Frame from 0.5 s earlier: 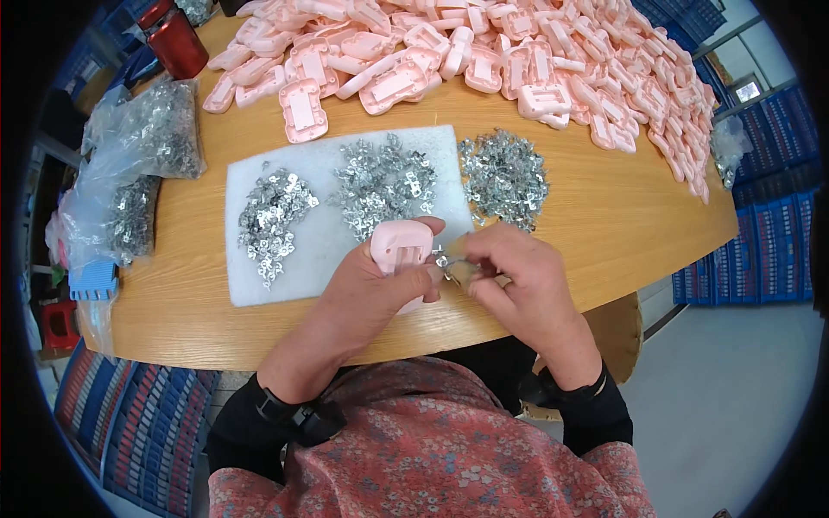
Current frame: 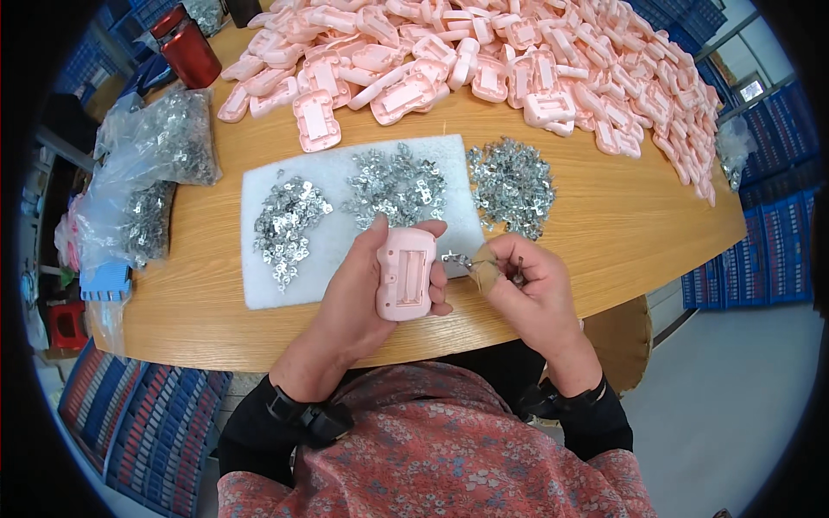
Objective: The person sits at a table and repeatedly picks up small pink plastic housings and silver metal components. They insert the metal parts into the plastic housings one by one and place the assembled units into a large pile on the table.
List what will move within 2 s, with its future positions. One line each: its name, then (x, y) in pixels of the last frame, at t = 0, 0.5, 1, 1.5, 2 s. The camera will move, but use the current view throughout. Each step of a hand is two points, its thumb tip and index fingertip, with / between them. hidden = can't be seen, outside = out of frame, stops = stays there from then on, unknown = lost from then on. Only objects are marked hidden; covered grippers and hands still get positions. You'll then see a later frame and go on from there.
pink plastic housing: (405, 273) (418, 258) (426, 303) (416, 287) (420, 288)
small silver metal contact: (455, 259) (443, 296) (441, 280) (439, 263) (436, 266)
thin metal hand tool: (518, 272) (497, 267) (499, 273) (500, 280) (463, 280)
left hand: (389, 221)/(444, 229) (371, 211)/(429, 203) (432, 265)/(462, 252) (407, 232)/(451, 241) (412, 237)/(451, 242)
right hand: (479, 277)/(478, 265) (455, 304)/(450, 300) (481, 322)/(473, 310) (469, 280)/(466, 266) (457, 281)/(458, 268)

